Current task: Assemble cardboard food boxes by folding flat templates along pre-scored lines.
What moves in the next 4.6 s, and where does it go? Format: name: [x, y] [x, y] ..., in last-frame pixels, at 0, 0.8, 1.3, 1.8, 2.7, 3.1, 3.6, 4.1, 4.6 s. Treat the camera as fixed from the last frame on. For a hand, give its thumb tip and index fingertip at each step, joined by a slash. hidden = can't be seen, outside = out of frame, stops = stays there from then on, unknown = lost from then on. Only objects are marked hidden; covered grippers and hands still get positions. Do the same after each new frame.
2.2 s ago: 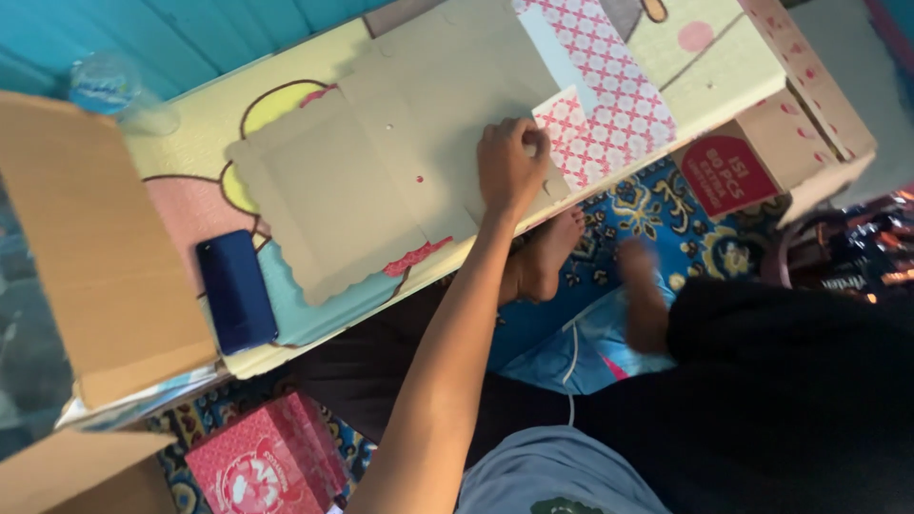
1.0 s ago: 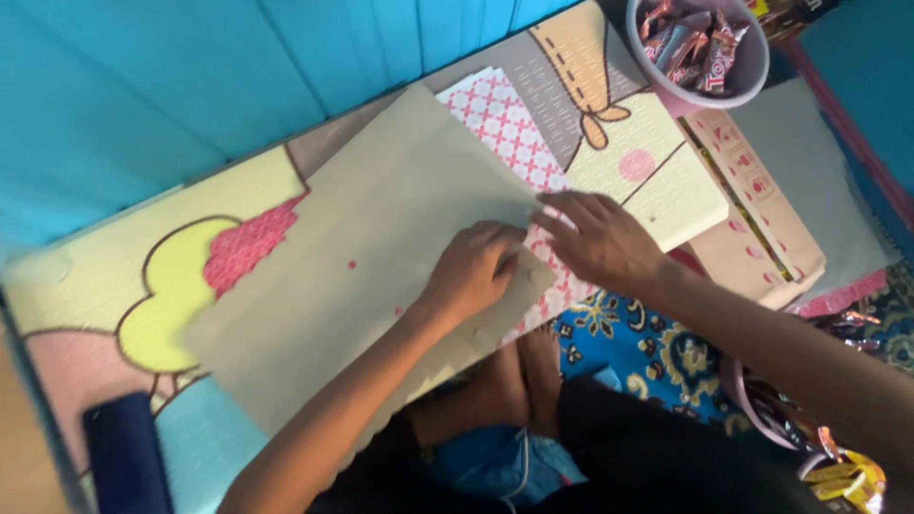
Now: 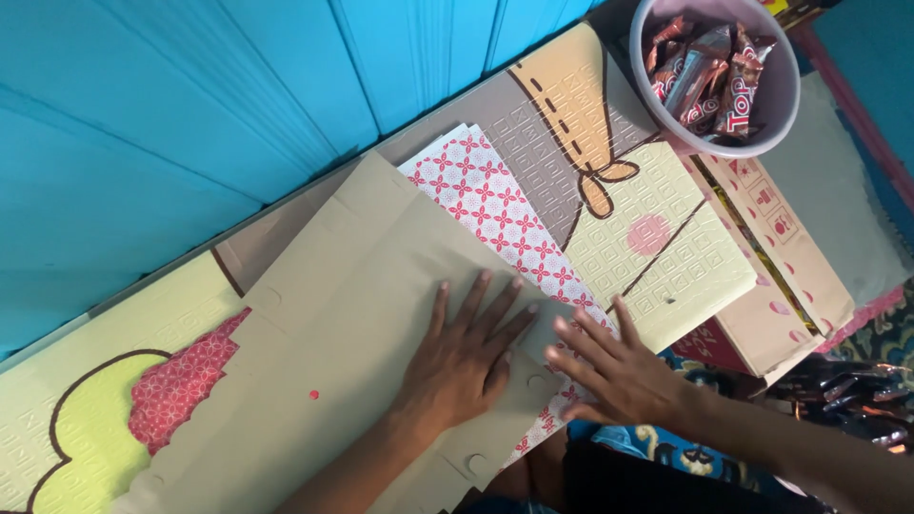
left hand: [509, 356]/[535, 306] [513, 354]/[537, 306] [515, 356]/[535, 302] [512, 339]/[511, 288] [512, 337]/[510, 289] [512, 336]/[509, 290] stops
right hand: [559, 421]/[547, 348] [556, 422]/[540, 339] [557, 418]/[535, 337] [538, 407]/[523, 339] [535, 387]/[537, 334] [539, 371]/[541, 330] [530, 381]/[530, 339] [542, 368]/[539, 328] [530, 378]/[528, 339]

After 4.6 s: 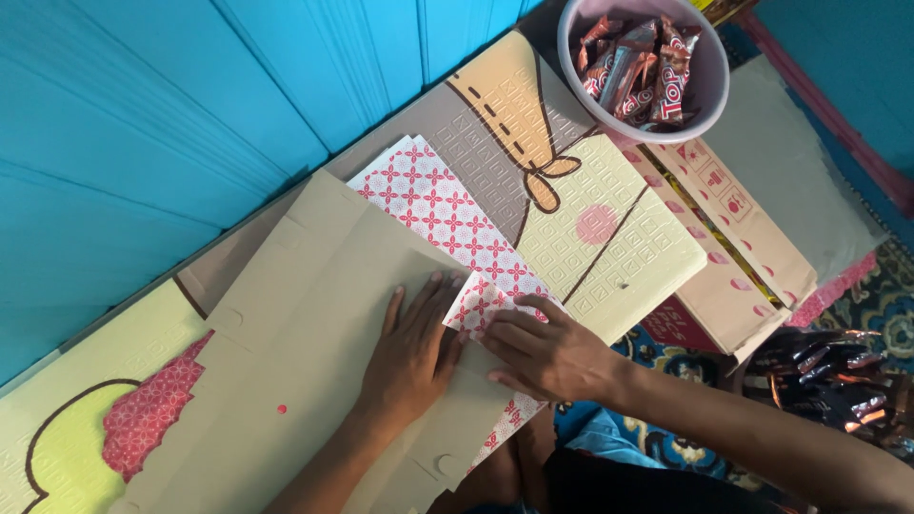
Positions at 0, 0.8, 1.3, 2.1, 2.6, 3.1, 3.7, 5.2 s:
right hand: [487, 374]/[484, 336] [505, 342]/[495, 319] [489, 362]/[487, 343] [499, 341]/[499, 326] [487, 358]/[485, 341] [487, 347]/[489, 333] [480, 368]/[477, 356] [538, 415]/[517, 376]

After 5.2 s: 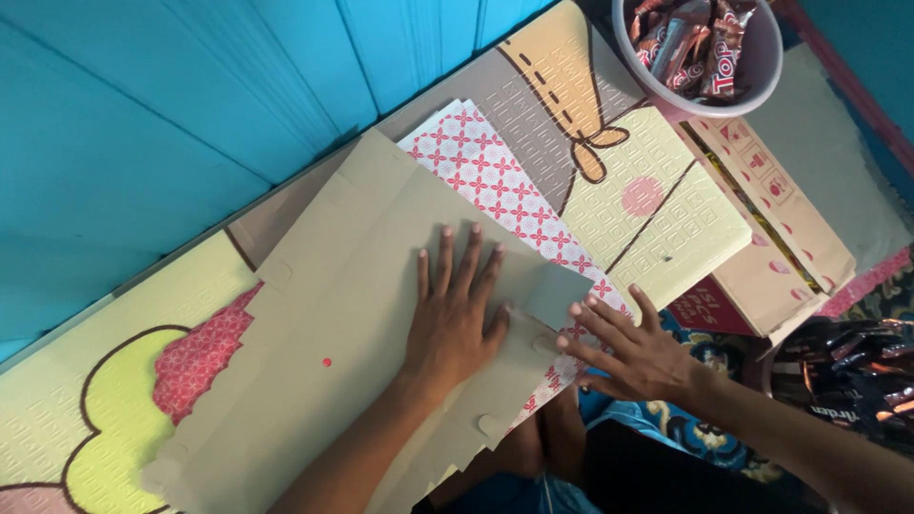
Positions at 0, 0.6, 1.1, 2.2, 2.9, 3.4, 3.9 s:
left hand: [505, 312]/[504, 247] [505, 310]/[503, 249] [505, 310]/[501, 250] [519, 322]/[520, 251] [517, 321]/[505, 244] [523, 403]/[526, 384] [514, 422]/[492, 399]
right hand: [574, 385]/[557, 344] [565, 403]/[551, 342] [542, 386]/[527, 298] [545, 396]/[509, 297] [570, 319]/[564, 231] [583, 357]/[551, 324] [576, 354]/[519, 341]

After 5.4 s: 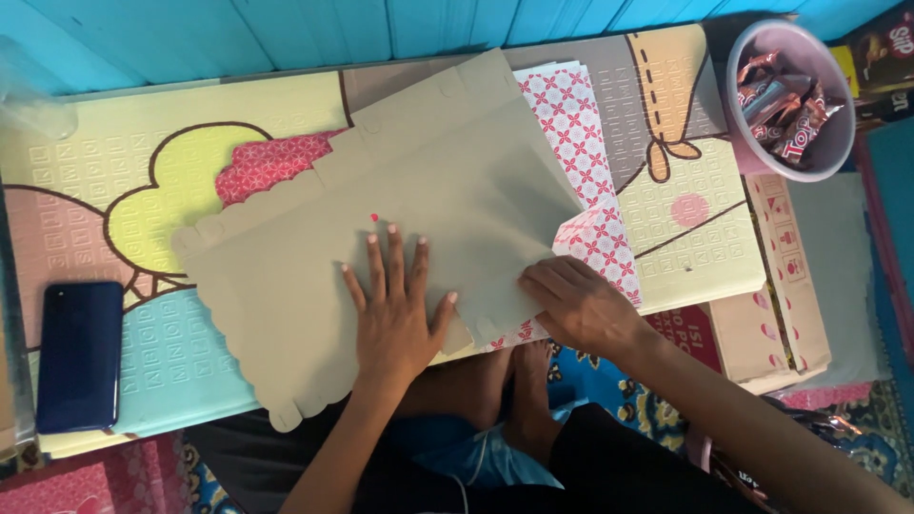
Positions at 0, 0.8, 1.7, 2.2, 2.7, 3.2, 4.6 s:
right hand: [541, 299]/[524, 286] [502, 313]/[488, 307] [469, 321]/[469, 314] [496, 306]/[488, 304] [523, 308]/[509, 298] [532, 302]/[525, 287] [542, 299]/[529, 283]

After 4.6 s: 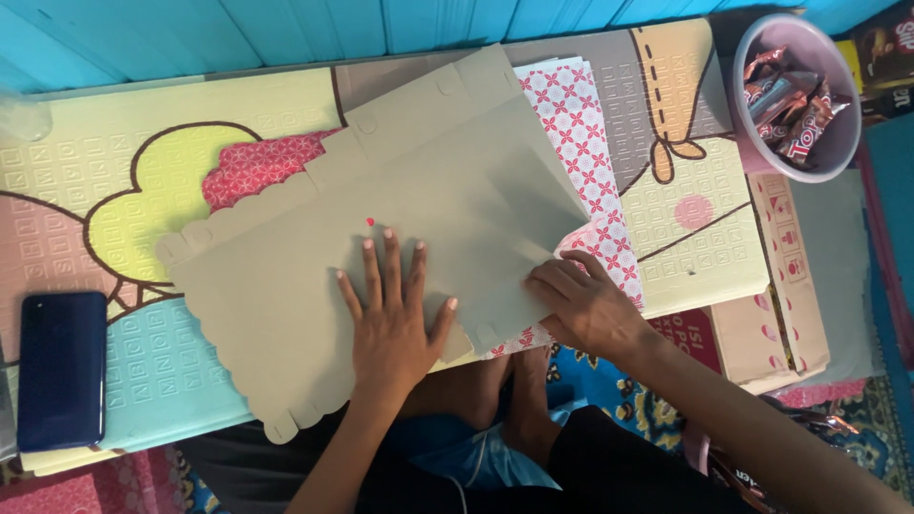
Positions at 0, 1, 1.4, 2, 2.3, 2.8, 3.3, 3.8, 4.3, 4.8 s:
right hand: [542, 304]/[528, 287] [509, 320]/[487, 310] [495, 322]/[475, 317] [476, 327]/[467, 317] [484, 323]/[476, 315] [511, 313]/[497, 305] [539, 305]/[513, 296] [549, 305]/[520, 291] [553, 300]/[531, 285] [552, 300]/[537, 279]

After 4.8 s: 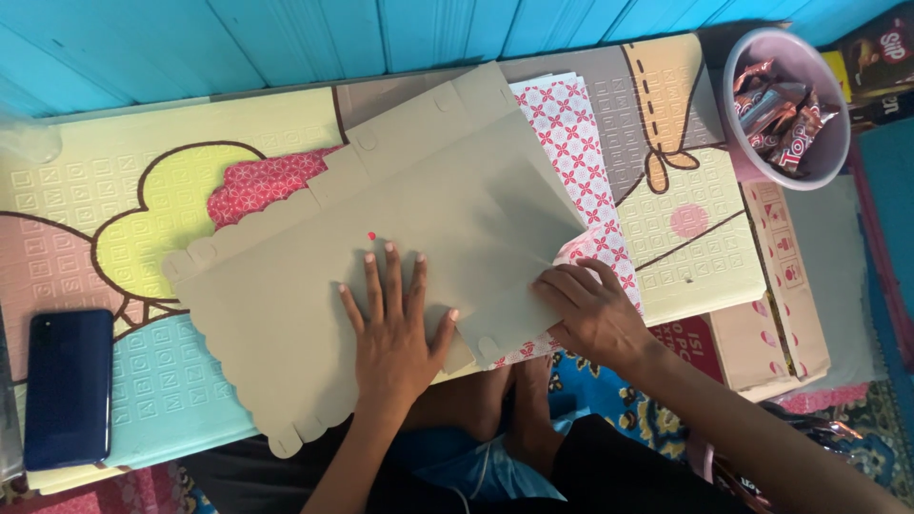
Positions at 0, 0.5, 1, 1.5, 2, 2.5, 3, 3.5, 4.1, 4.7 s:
flat cardboard box template: [398, 257] [397, 256] [396, 258] [395, 258] [394, 267] [429, 290] [437, 308] [433, 303] [432, 290] [433, 293]
left hand: [456, 313]/[421, 257] [455, 310]/[420, 257] [456, 311]/[420, 257] [456, 311]/[419, 256] [433, 317]/[413, 262] [418, 402]/[406, 343] [446, 411]/[439, 359] [518, 279]/[515, 224] [519, 265]/[520, 214] [520, 263]/[513, 225]
right hand: [552, 309]/[537, 289] [529, 323]/[519, 304] [508, 335]/[499, 320] [480, 337]/[475, 333] [478, 332]/[483, 329] [544, 315]/[546, 320] [572, 292]/[538, 265] [562, 284]/[583, 229] [556, 291]/[565, 229] [547, 299]/[556, 233]

